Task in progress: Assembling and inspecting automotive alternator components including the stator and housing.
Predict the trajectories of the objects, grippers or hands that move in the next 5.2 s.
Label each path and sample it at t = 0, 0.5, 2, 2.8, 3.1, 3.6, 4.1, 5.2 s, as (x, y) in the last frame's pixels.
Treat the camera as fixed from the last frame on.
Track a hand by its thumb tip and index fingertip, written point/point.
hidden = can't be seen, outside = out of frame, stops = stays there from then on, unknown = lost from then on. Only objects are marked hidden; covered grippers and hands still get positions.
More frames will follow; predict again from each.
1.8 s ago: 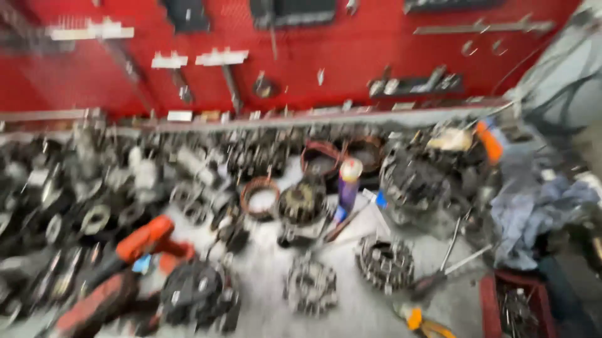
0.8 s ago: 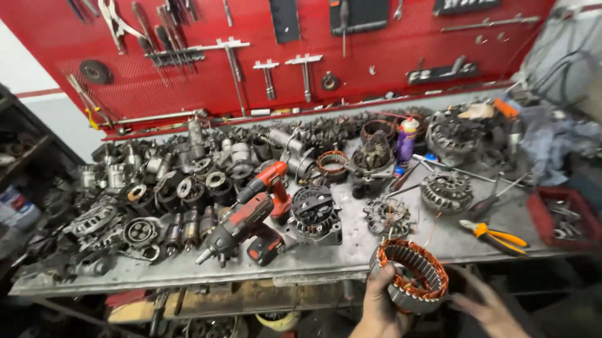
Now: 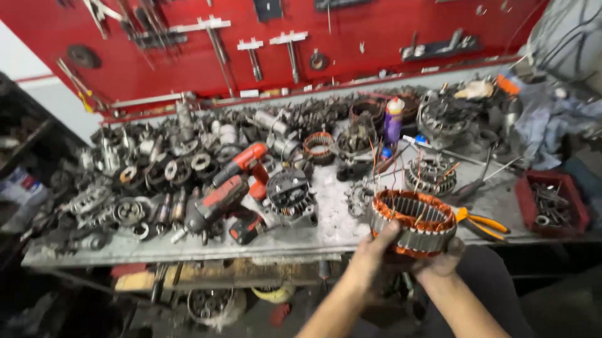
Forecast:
copper-wound stator with lead wires: (414, 223) (421, 210) (416, 218) (395, 216) (393, 220) (393, 217) (405, 215) (402, 211)
left hand: (381, 219)/(391, 210) (397, 201)/(391, 197) (384, 199)/(389, 195) (363, 198)/(362, 193) (364, 207)/(371, 203) (362, 203)/(371, 201) (374, 215)/(379, 204) (377, 210)/(377, 200)
right hand: (453, 237)/(419, 203) (459, 218)/(412, 186) (437, 213)/(427, 211) (419, 209)/(408, 206) (420, 207)/(405, 208) (422, 200)/(399, 204) (440, 193)/(407, 201) (433, 202)/(409, 199)

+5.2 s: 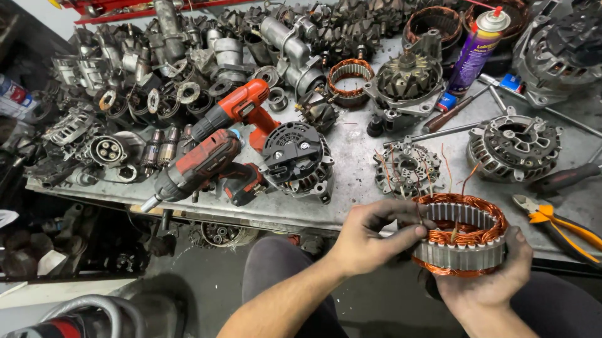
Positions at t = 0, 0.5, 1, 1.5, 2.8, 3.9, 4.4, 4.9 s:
copper-wound stator with lead wires: (459, 235) (454, 238) (443, 242) (447, 242) (455, 240) (458, 242) (440, 248) (445, 253)
left hand: (418, 234)/(421, 214) (415, 227)/(414, 210) (394, 205)/(403, 211) (414, 233)/(422, 203) (417, 234)/(427, 208) (388, 197)/(394, 185) (355, 185)/(377, 195) (331, 166)/(354, 171)
right hand: (517, 229)/(472, 204) (513, 231)/(470, 205) (499, 238)/(452, 215) (503, 225)/(447, 208) (514, 223)/(469, 207) (527, 232)/(478, 209) (500, 229)/(445, 212) (506, 237)/(458, 219)

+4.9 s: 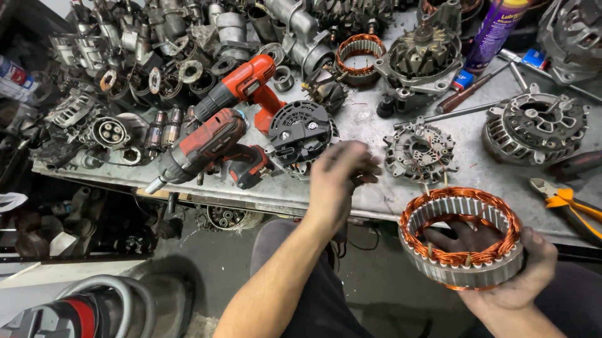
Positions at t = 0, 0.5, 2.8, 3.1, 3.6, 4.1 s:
copper-wound stator with lead wires: (461, 238) (463, 237) (449, 256) (496, 255) (595, 253) outside
left hand: (343, 147)/(367, 152) (385, 163)/(399, 167) (389, 163)/(414, 160) (369, 142)/(410, 151) (519, 284)/(488, 211) (565, 334)/(561, 247)

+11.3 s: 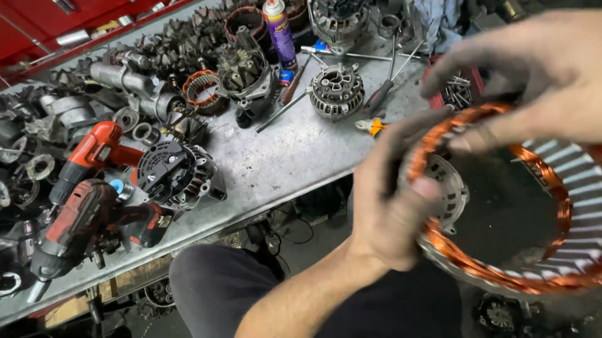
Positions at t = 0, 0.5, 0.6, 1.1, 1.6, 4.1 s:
copper-wound stator with lead wires: (513, 202) (465, 126) (483, 141) (472, 184) (458, 203) (456, 218)
left hand: (451, 191)/(443, 124) (408, 180)/(362, 120) (434, 189)/(380, 128) (437, 214)/(406, 132) (427, 231)/(389, 155) (406, 252)/(389, 183)

